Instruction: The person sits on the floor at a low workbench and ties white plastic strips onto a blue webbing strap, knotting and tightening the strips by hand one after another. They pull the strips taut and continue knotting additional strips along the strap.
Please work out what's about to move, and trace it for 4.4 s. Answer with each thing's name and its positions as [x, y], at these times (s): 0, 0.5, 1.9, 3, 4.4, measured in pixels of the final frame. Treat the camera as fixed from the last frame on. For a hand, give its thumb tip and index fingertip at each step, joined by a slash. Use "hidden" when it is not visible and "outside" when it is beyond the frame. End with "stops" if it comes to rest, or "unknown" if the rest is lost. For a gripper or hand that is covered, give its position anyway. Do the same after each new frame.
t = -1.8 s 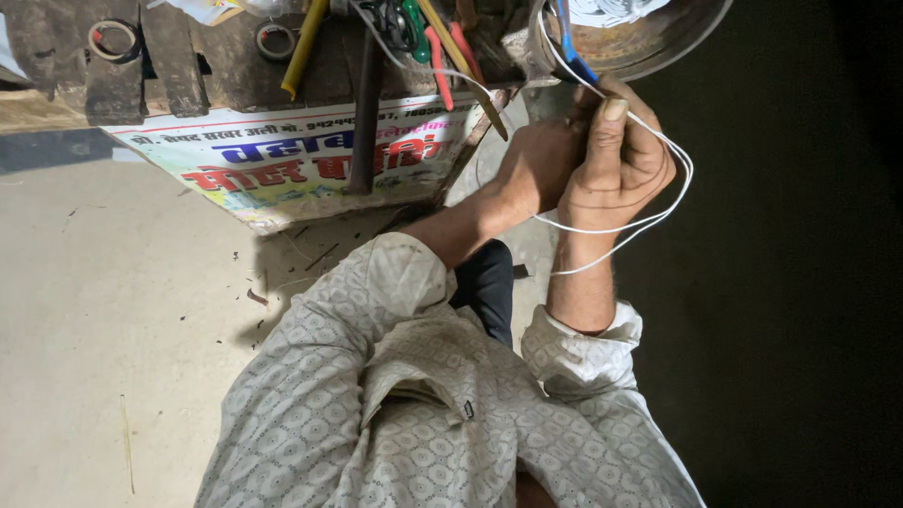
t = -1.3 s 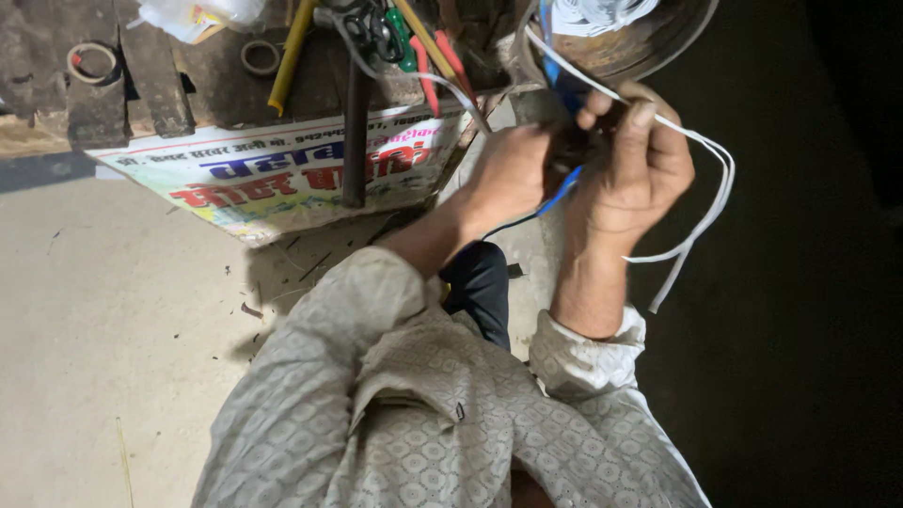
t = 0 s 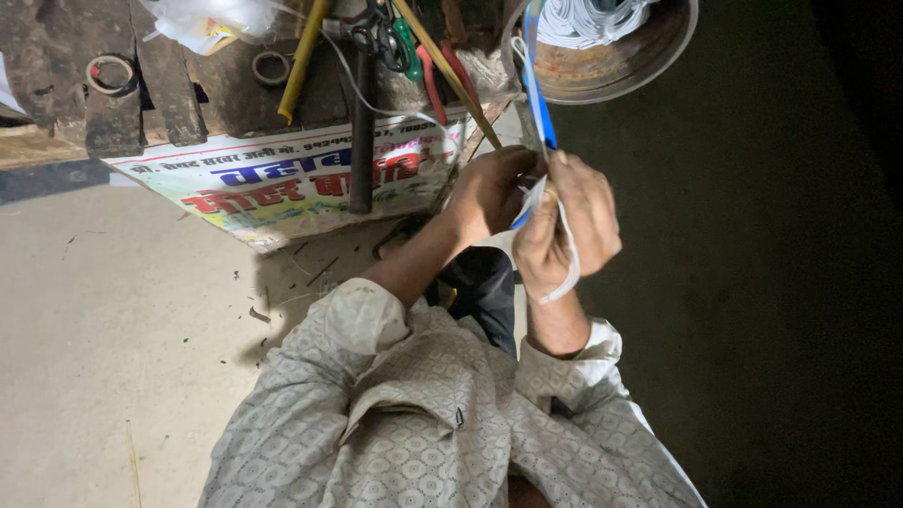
pair of white wires: [553, 198] [543, 177] [652, 166] [659, 119] [418, 194]
thin white tying strip: [395, 113] [372, 79] [439, 134] [450, 129] [394, 86]
left hand: [535, 183]/[542, 168] [492, 91]/[500, 123] [588, 172]/[593, 178] [605, 148]/[602, 170] [446, 172]/[439, 146]
right hand: [544, 177]/[555, 153] [540, 193]/[541, 181] [741, 224]/[704, 199] [701, 155]/[675, 133] [432, 171]/[432, 143]

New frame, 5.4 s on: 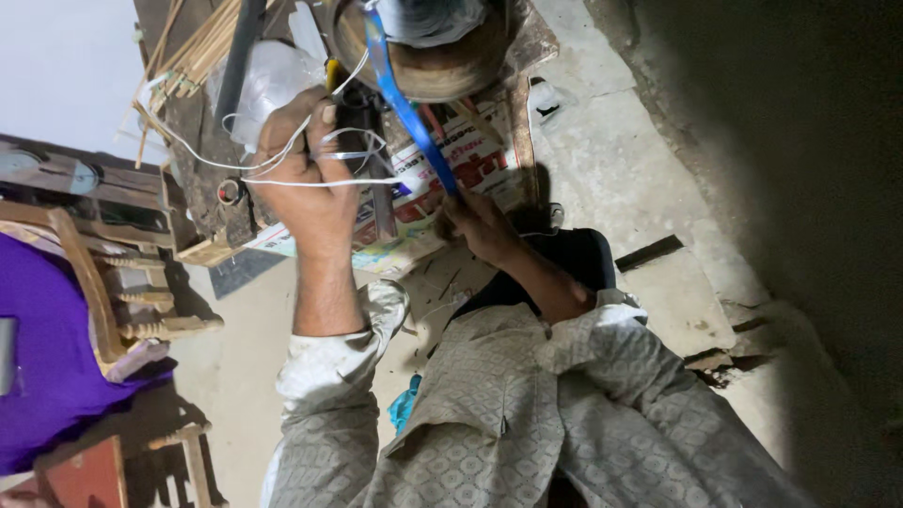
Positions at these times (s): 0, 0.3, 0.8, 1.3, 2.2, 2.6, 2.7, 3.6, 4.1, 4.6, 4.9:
pair of white wires: [268, 161] [261, 135] [256, 119] [268, 142] [401, 87] [401, 75] [386, 80] [387, 166] [264, 149] [269, 154] [362, 120]
thin white tying strip: [360, 144] [347, 144] [340, 135] [372, 127] [383, 121] [390, 110] [408, 116] [429, 171] [376, 176] [370, 193] [410, 188]
blue strap: [420, 138] [427, 143] [431, 143] [422, 138] [396, 74] [383, 42] [515, 52] [456, 103] [466, 92] [455, 119] [442, 114]
left hand: [321, 114]/[321, 103] [306, 107]/[309, 103] [308, 98]/[315, 88] [344, 96]/[339, 95] [346, 92]/[337, 85] [356, 86]/[346, 82] [378, 100]/[371, 82] [422, 142]/[400, 155] [365, 131]/[354, 147] [369, 171]/[367, 172] [402, 171]/[396, 141]
right hand: [426, 181]/[420, 193] [459, 212]/[454, 197] [461, 215]/[454, 202] [458, 208]/[455, 196] unknown

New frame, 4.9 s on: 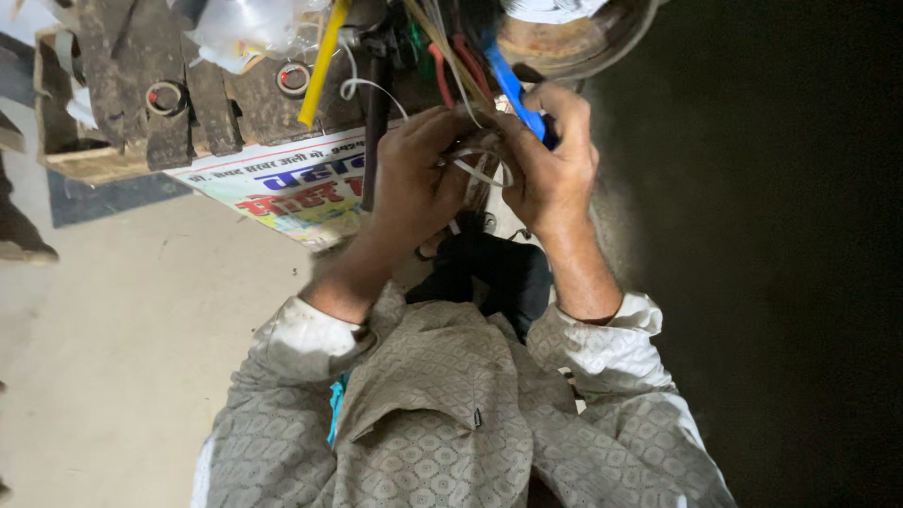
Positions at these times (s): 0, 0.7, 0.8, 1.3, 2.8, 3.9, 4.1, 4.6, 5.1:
pair of white wires: [454, 78] [353, 66] [334, 71] [176, 55] [439, 183] [518, 153] [507, 163] [436, 143] [387, 89]
thin white tying strip: [480, 167] [280, 120] [233, 129] [248, 158] [490, 166] [466, 95] [474, 91] [478, 106] [459, 79]
blue strap: [519, 102] [496, 80] [491, 80] [494, 72] [636, 80] [595, 79] [582, 99] [538, 127] [535, 110]
left hand: [477, 146]/[483, 113] [251, 58]/[255, 33] [189, 68]/[179, 25] outside/[2, 73] [463, 113]/[492, 91] [454, 62]/[477, 26] [450, 66]/[475, 24] [461, 81]/[460, 64] [433, 48]/[443, 24]
right hand: [495, 141]/[499, 110] [491, 132]/[492, 122] [488, 134]/[491, 126] [490, 129]/[490, 115] [612, 65]/[729, 4] [579, 78]/[620, 77] [563, 98]/[605, 103] [529, 138]/[555, 131] [526, 131]/[562, 126]

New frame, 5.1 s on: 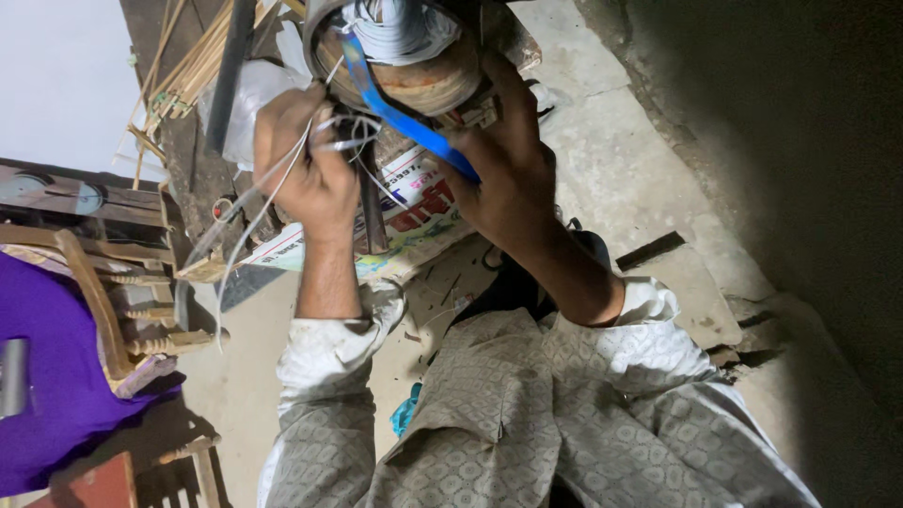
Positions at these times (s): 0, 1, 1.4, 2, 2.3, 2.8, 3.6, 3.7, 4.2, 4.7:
pair of white wires: [289, 169] [320, 209] [321, 217] [337, 215] [338, 209] [350, 205] [345, 209] [342, 208] [331, 222] [333, 227]
thin white tying strip: [353, 134] [345, 158] [339, 155] [348, 156] [341, 157] [352, 151] [349, 156] [346, 157] [340, 160] [340, 162]
blue strap: [423, 135] [386, 164] stops
green-handled screwdriver: hidden hidden hidden [347, 191] [352, 232] [586, 273] [407, 94] [396, 94] [432, 95] [403, 102]
left hand: [315, 121]/[317, 98] [325, 137]/[313, 121] [330, 130]/[307, 102] [344, 141]/[317, 116] [335, 135]/[316, 110] [339, 129]/[331, 101] [339, 127]/[327, 104] [342, 130]/[327, 106] [330, 126]/[315, 108] [331, 126]/[314, 109]
right hand: [436, 152]/[458, 139] [400, 195]/[396, 180] [327, 116]/[320, 86] [340, 133]/[342, 104] [358, 213]/[344, 185] outside [794, 187]/[628, 57] [760, 178]/[626, 18] [765, 166]/[688, 52] [746, 163]/[656, 37]

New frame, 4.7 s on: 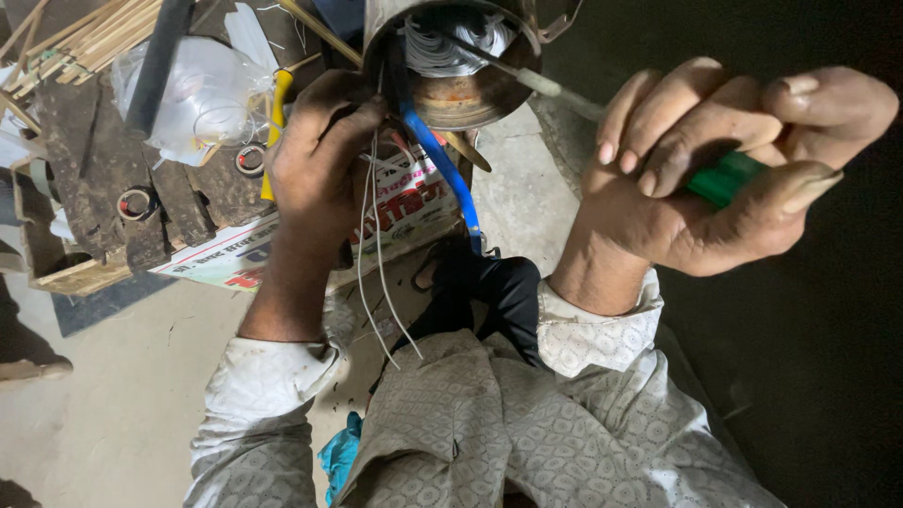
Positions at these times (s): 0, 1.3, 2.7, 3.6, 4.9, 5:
pair of white wires: [370, 226] [365, 192] [337, 172] [411, 180] [371, 136] [349, 127]
thin white tying strip: [387, 161] [371, 159] [361, 158] [370, 168] [326, 137] [318, 138]
green-handled screwdriver: [593, 110] [588, 122] [385, 192] [363, 191] [392, 251] [366, 279]
left hand: [379, 124]/[377, 104] [356, 126]/[352, 117] [355, 128]/[350, 118] [368, 155]/[374, 139] [349, 138]/[333, 104] [346, 138]/[333, 102]
right hand: [828, 190]/[799, 96] [669, 143]/[655, 81] [345, 331]/[353, 325] [332, 305]/[342, 306] [334, 374]/[332, 361] [337, 396]/[333, 383]

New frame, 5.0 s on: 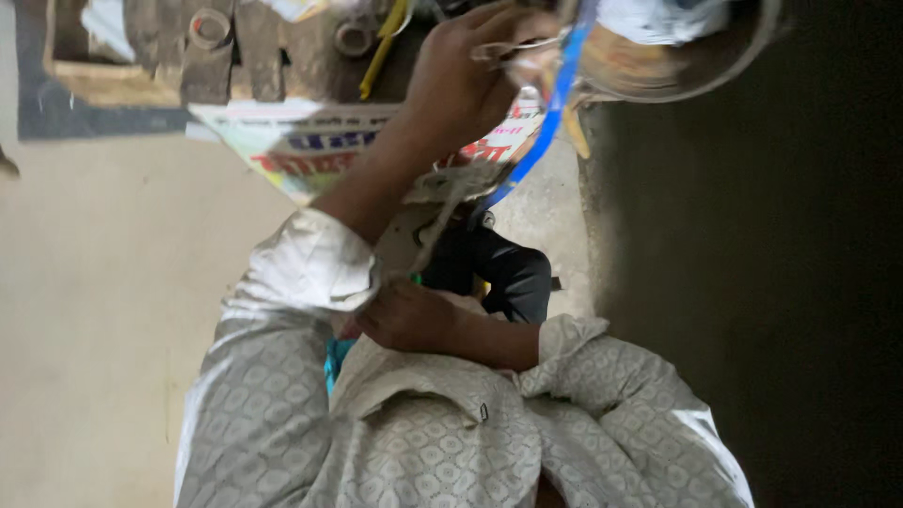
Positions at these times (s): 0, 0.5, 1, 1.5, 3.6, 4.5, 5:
pair of white wires: [536, 56] [680, 99] [680, 99] [680, 99] hidden [591, 16] [609, 68]
thin white tying strip: [497, 52] [294, 53] [366, 213] [497, 160] hidden [579, 74] [580, 87]
blue strap: [550, 124] [550, 124] [550, 124] [550, 124] [667, 94] [673, 99] outside
green-handled screwdriver: [444, 219] [429, 128] [430, 2] outside stops
left hand: [524, 66]/[538, 22] [264, 60]/[259, 58] [354, 178]/[355, 180] [504, 129]/[503, 93] unknown
right hand: [363, 321]/[363, 306] [401, 244]/[404, 237] [429, 51]/outside [655, 95]/[665, 100] [650, 88]/[668, 108] [645, 97]/[679, 116] outside

